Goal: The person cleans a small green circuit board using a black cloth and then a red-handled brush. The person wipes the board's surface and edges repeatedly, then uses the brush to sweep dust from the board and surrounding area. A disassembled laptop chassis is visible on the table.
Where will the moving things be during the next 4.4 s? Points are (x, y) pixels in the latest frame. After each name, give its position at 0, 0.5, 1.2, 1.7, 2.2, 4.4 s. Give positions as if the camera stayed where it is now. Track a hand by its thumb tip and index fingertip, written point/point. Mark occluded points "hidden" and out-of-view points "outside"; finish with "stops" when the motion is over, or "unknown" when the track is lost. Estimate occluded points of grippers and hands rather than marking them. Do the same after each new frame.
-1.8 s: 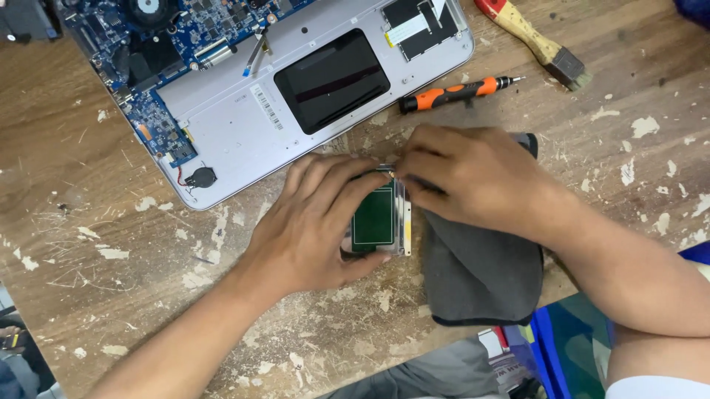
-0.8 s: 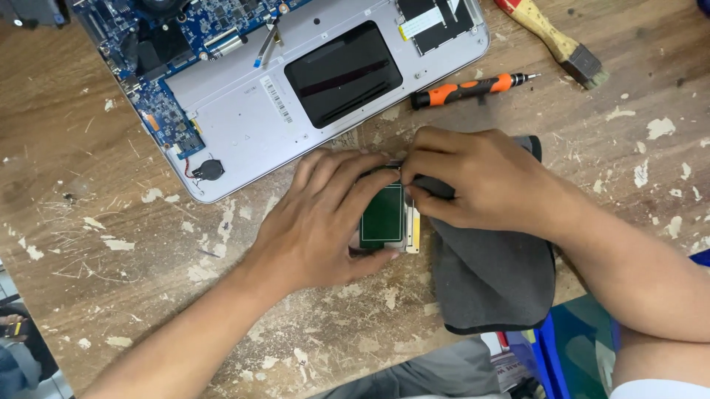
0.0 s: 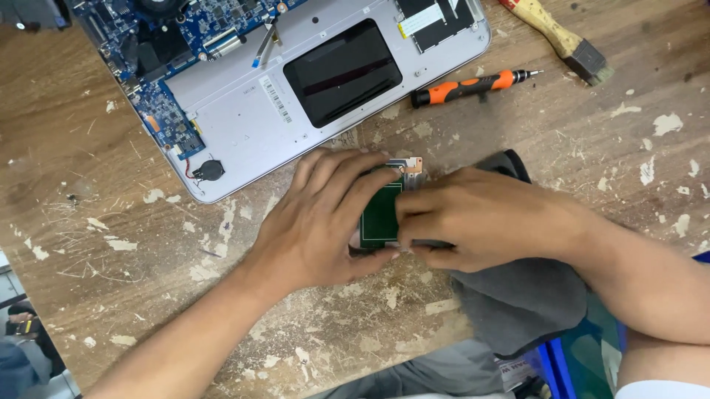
dark gray cloth: (516, 282) (516, 277) (496, 264) (489, 261) (491, 266) (489, 267)
right hand: (419, 244)/(417, 238) (416, 237)/(415, 230) (412, 206)/(412, 200) (411, 197)/(411, 190) (412, 211)/(409, 203) (397, 217)/(396, 220)

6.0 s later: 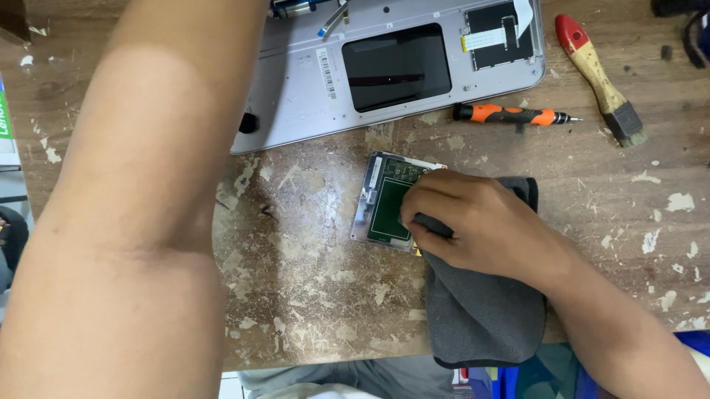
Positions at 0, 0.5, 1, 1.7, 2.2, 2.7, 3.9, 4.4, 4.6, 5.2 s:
dark gray cloth: (486, 289) (485, 289) (489, 282) (491, 269) (498, 263) (501, 270) (503, 274) (501, 273) (503, 275) (510, 284)
right hand: (410, 223)/(408, 223) (418, 211)/(420, 214) (428, 214)/(428, 213) (446, 184)/(443, 179) (450, 171)/(456, 178) (446, 190)/(445, 193) (448, 202)/(451, 205) (436, 196)/(444, 203) (448, 202)/(457, 206) (440, 215)/(451, 222)

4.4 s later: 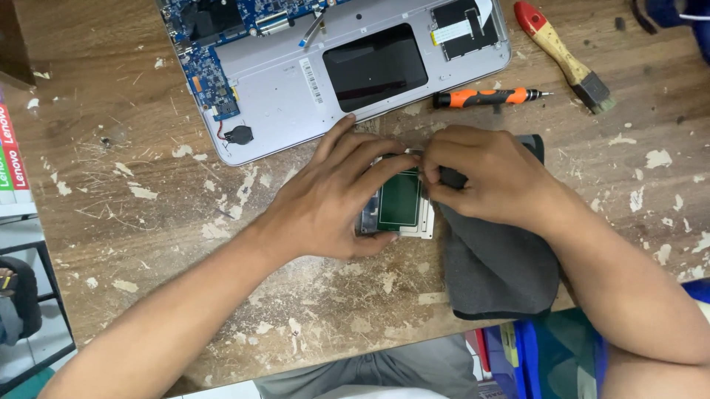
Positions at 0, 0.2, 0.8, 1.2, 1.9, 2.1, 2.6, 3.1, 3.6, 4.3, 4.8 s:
dark gray cloth: (500, 242) (503, 243) (510, 250) (510, 255) (510, 267) (509, 267) (507, 258) (509, 259) (507, 280) (497, 247) (497, 239)
left hand: (395, 241)/(414, 164) (396, 241)/(414, 163) (396, 240)/(413, 162) (394, 241)/(413, 163) (395, 240)/(413, 164) (396, 241)/(414, 163) (395, 243)/(414, 162) (393, 239)/(414, 161) (394, 244)/(412, 162) (392, 239)/(413, 164) (374, 236)/(422, 178)
right hand: (429, 179)/(437, 184) (441, 183)/(449, 185) (435, 197)/(446, 200) (426, 203)/(443, 207) (432, 220)/(445, 227) (431, 220)/(443, 228) (440, 205)/(447, 210) (440, 207)/(449, 214) (424, 231)/(436, 241) (444, 179)/(450, 182) (449, 166)/(451, 157)

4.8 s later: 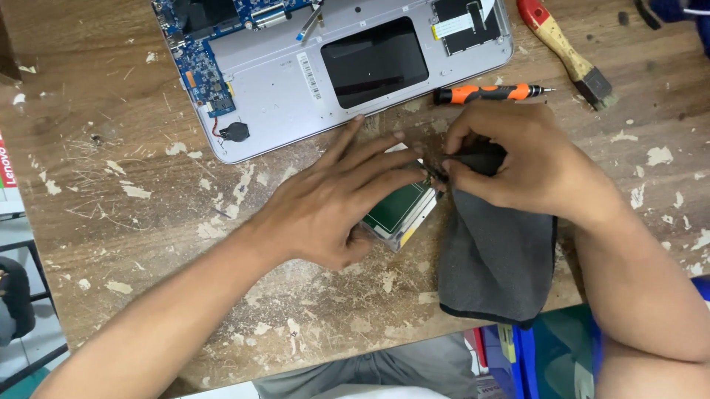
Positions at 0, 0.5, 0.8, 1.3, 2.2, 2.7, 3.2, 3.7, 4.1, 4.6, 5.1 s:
small green circuit board: (393, 199) (387, 212) (384, 213) (384, 211) (383, 212) (383, 212) (384, 212) (383, 212) (383, 208) (392, 197) (395, 177)
dark gray cloth: (498, 237) (516, 261) (516, 280) (517, 284) (492, 256) (483, 253) (484, 249) (490, 258) (478, 256) (484, 251) (510, 267)
left hand: (373, 234)/(423, 175) (402, 272)/(413, 168) (393, 253)/(418, 178) (389, 251)/(411, 177) (388, 246)/(410, 176) (389, 249)/(410, 175) (384, 247)/(414, 174) (385, 246)/(412, 176) (384, 244)/(410, 165) (398, 239)/(404, 146) (371, 204)/(401, 142)
right hand: (450, 163)/(452, 154) (447, 220)/(438, 211) (435, 248)/(432, 249) (435, 248)/(432, 254) (429, 199)/(427, 199) (432, 184)/(427, 187) (443, 180)/(440, 180) (440, 200)/(437, 201) (421, 187)/(433, 189) (460, 178)/(474, 172) (458, 218)/(472, 209)

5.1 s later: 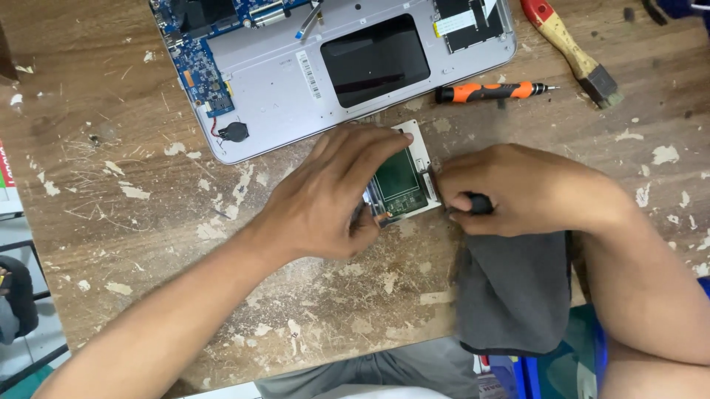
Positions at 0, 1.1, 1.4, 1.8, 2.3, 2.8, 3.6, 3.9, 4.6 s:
small green circuit board: (397, 177) (396, 199) stops
dark gray cloth: (514, 268) (495, 254) (507, 259) (508, 258) (503, 247) (488, 251) (483, 240) (494, 255) (502, 261)
left hand: (373, 205)/(404, 142) (396, 244)/(419, 167) stops
right hand: (462, 219)/(475, 209) (436, 185)/(457, 189) (437, 204)/(458, 205) (431, 207)/(455, 203) (440, 187)/(459, 187) (427, 183)/(464, 186) (434, 156)/(459, 166) (447, 189)/(458, 187) (432, 200)/(449, 206)

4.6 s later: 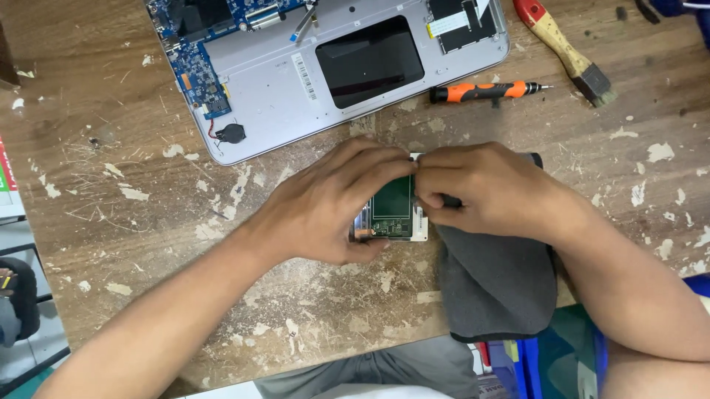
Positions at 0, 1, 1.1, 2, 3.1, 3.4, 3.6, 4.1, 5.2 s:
dark gray cloth: (497, 258) (497, 267) (504, 272) (483, 252) (473, 247) (474, 245) (471, 245) (473, 259) (466, 257)
left hand: (394, 243)/(412, 168) (390, 242)/(410, 163) (391, 243)/(410, 165) (396, 255)/(407, 139) (400, 259)/(406, 140) (404, 259)/(404, 140) (400, 260)/(405, 139) (396, 256)/(394, 127) (401, 257)/(398, 129)
right hand: (428, 199)/(444, 204) (419, 202)/(444, 214) (425, 220)/(447, 221) (429, 177)/(443, 178) (436, 169)/(457, 173) (435, 168)/(461, 171) (422, 167)/(450, 173) (399, 185)/(422, 192) (418, 173)/(441, 180)

